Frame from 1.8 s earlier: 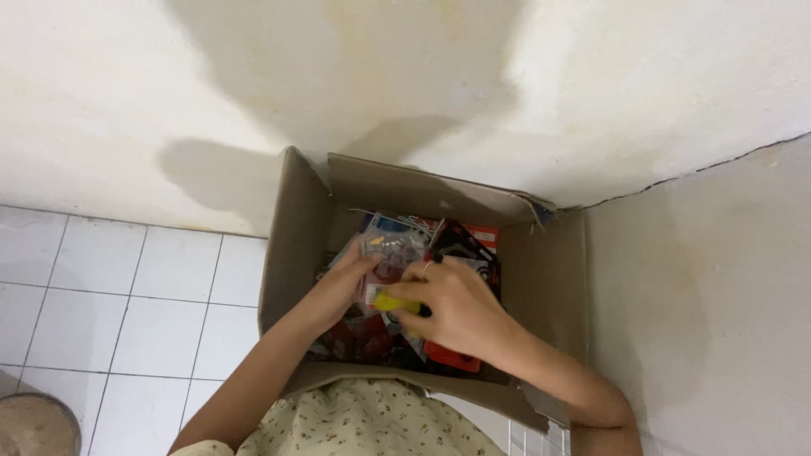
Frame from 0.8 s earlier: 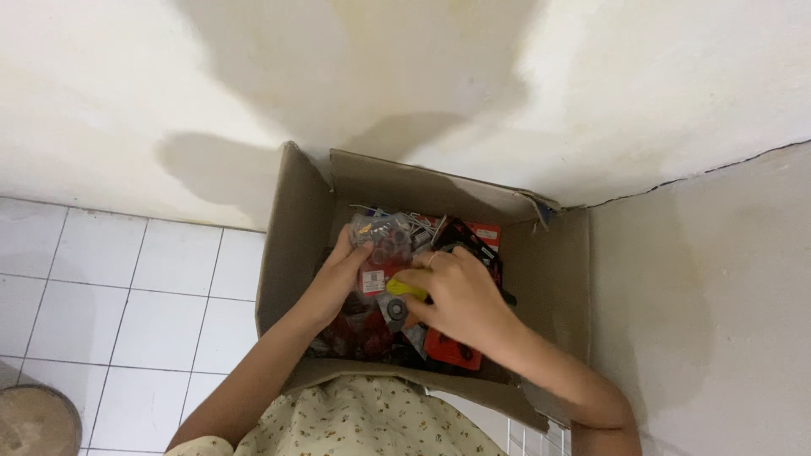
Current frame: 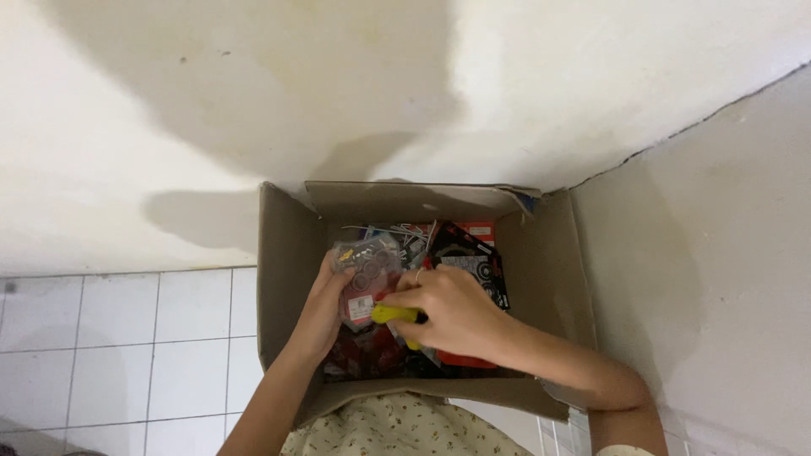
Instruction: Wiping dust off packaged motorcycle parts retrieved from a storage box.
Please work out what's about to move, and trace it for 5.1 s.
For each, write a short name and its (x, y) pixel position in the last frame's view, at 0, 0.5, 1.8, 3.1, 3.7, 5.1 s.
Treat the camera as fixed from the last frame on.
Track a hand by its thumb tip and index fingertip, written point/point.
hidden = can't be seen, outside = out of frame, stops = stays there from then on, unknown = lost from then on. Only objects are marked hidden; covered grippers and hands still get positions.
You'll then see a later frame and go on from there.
yellow and black cloth: (397, 314) (406, 279) (382, 311) (396, 299) (402, 268) (422, 279)
clear and red blister pack of parts: (369, 279) (371, 286) (383, 274) (381, 334) (378, 319) (378, 279)
left hand: (357, 267)/(343, 239) (358, 267)/(344, 239) (343, 262)/(382, 253) (379, 252)/(382, 273) (348, 265)/(390, 270) (371, 267)/(358, 236)
right hand: (395, 320)/(387, 304) (403, 287)/(401, 273) (379, 317)/(376, 302) (388, 307)/(384, 300) (400, 276)/(398, 264) (414, 284)/(412, 266)

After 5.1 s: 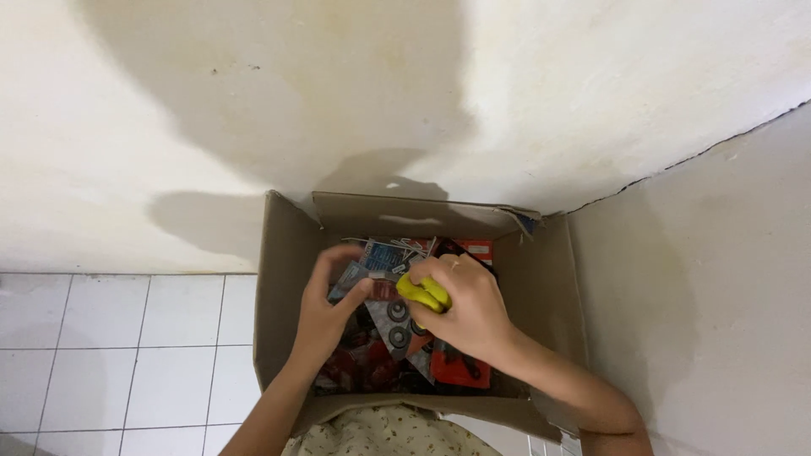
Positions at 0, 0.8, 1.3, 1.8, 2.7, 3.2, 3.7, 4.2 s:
yellow and black cloth: (422, 291) (410, 323) (410, 312) (380, 294) (382, 280) (382, 305) (394, 284) (380, 327)
clear and red blister pack of parts: (378, 289) (362, 288) (359, 289) (356, 285) (359, 301) (367, 306) (367, 301) (357, 289)
left hand: (371, 276)/(360, 245) (321, 284)/(341, 251) (344, 268)/(376, 252) (314, 252)/(371, 254) (315, 257)/(370, 255) (341, 285)/(384, 264) (322, 276)/(368, 256) (315, 266)/(349, 247)
right hand: (413, 296)/(412, 277) (397, 337)/(402, 323) (408, 334)/(398, 307) (381, 311)/(365, 293) (385, 297)/(361, 274) (387, 325)/(379, 302) (399, 293)/(394, 276) (379, 343)/(376, 318)

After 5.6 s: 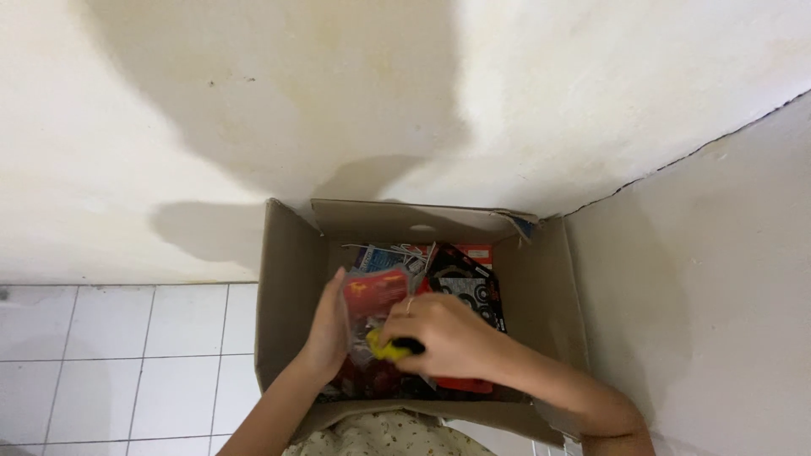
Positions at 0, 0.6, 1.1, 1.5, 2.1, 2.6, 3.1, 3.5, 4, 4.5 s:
yellow and black cloth: (392, 345) (401, 293) (403, 300) (413, 298) (400, 325) (407, 331) (403, 339) (396, 304) (421, 317) (409, 292)
clear and red blister pack of parts: (375, 309) (383, 319) (395, 329) (387, 313) (385, 310) (383, 306) (383, 303) (397, 332) (380, 302) (390, 322)
left hand: (337, 274)/(380, 277) (353, 273)/(400, 280) (368, 283)/(402, 289) (353, 272)/(393, 261) (353, 274)/(395, 260) (347, 276)/(389, 261) (346, 276)/(391, 279) (365, 285)/(407, 291) (340, 276)/(383, 281) (352, 283)/(395, 294)
right hand: (400, 362)/(383, 344) (402, 302)/(396, 285) (403, 303)/(396, 296) (419, 311)/(413, 300) (407, 329)/(399, 317) (411, 342)/(404, 333) (404, 354)/(396, 343) (398, 310)/(392, 297) (426, 328)/(416, 315) (411, 300)/(409, 290)

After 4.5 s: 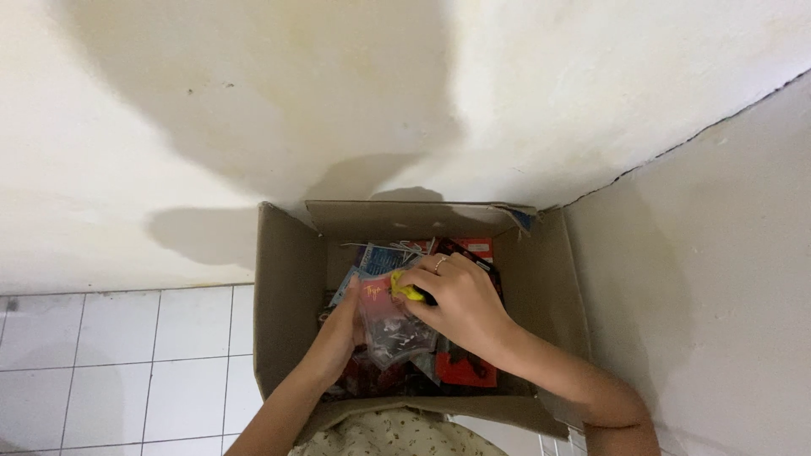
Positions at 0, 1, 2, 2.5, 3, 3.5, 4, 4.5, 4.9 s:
yellow and black cloth: (408, 289) (409, 309) (403, 287) (406, 310) (389, 317) (386, 291) (389, 321) (393, 311) (401, 350)
clear and red blister pack of parts: (390, 319) (376, 303) (386, 316) (361, 309) (353, 315) (346, 317) (375, 331) (353, 300) (360, 300)
left hand: (351, 281)/(395, 291) (340, 271)/(389, 262) (348, 277)/(390, 276) (319, 272)/(356, 269) (359, 278)/(381, 287) (309, 270)/(363, 271) (351, 280)/(396, 271) (303, 272)/(350, 238) (318, 275)/(358, 244)
right hand: (410, 297)/(408, 287) (415, 316)/(408, 309) (408, 299)/(401, 284) (410, 310)/(395, 287) (388, 326)/(383, 303) (389, 298)/(378, 284) (394, 339)/(383, 333) (398, 315)/(393, 309) (384, 353)/(384, 341)

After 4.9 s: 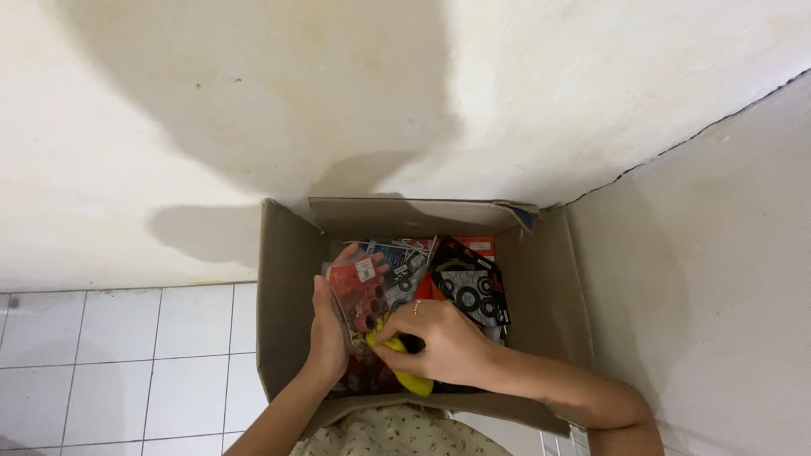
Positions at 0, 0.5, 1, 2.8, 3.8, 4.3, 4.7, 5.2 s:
yellow and black cloth: (400, 351) (392, 342) (420, 298) hidden hidden hidden (405, 281) (405, 281)
clear and red blister pack of parts: (359, 300) (364, 298) (353, 282) outside outside outside outside outside
left hand: (316, 275)/(357, 244) (337, 278)/(377, 248) (293, 273)/(349, 240) unknown
right hand: (383, 353)/(383, 342) (382, 336)/(380, 325) (408, 297)/(407, 283) outside outside outside outside outside

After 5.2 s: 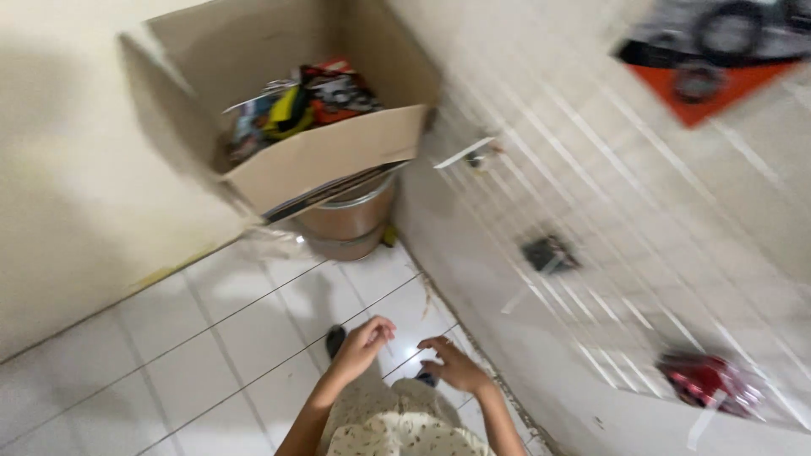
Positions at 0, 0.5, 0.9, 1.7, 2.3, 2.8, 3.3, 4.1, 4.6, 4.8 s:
yellow and black cloth: (290, 110) (290, 110) (290, 110) (290, 110) (296, 169) (278, 159) (317, 187) (289, 125) (286, 106) (283, 107)
clear and red blister pack of parts: hidden hidden (258, 166) (258, 166) (258, 166) (258, 166) (260, 183) (212, 100) (187, 66) (187, 56)
left hand: (390, 334)/(395, 331) (277, 238)/(286, 233) (220, 208)/(228, 203) (209, 194)/(219, 184) (210, 200)/(215, 188) (193, 194)/(198, 180) (191, 191)/(193, 176) (225, 120)/(237, 122) (187, 94)/(193, 109) (205, 91)/(194, 104)
right hand: (426, 362)/(420, 349) (357, 238)/(352, 230) (342, 190)/(334, 197) (267, 74)/(274, 91) (307, 170)/(280, 157) (281, 145)/(270, 140) (278, 185)/(287, 178) (240, 109)/(246, 120) (253, 18)/(245, 63) (246, 37)/(249, 65)

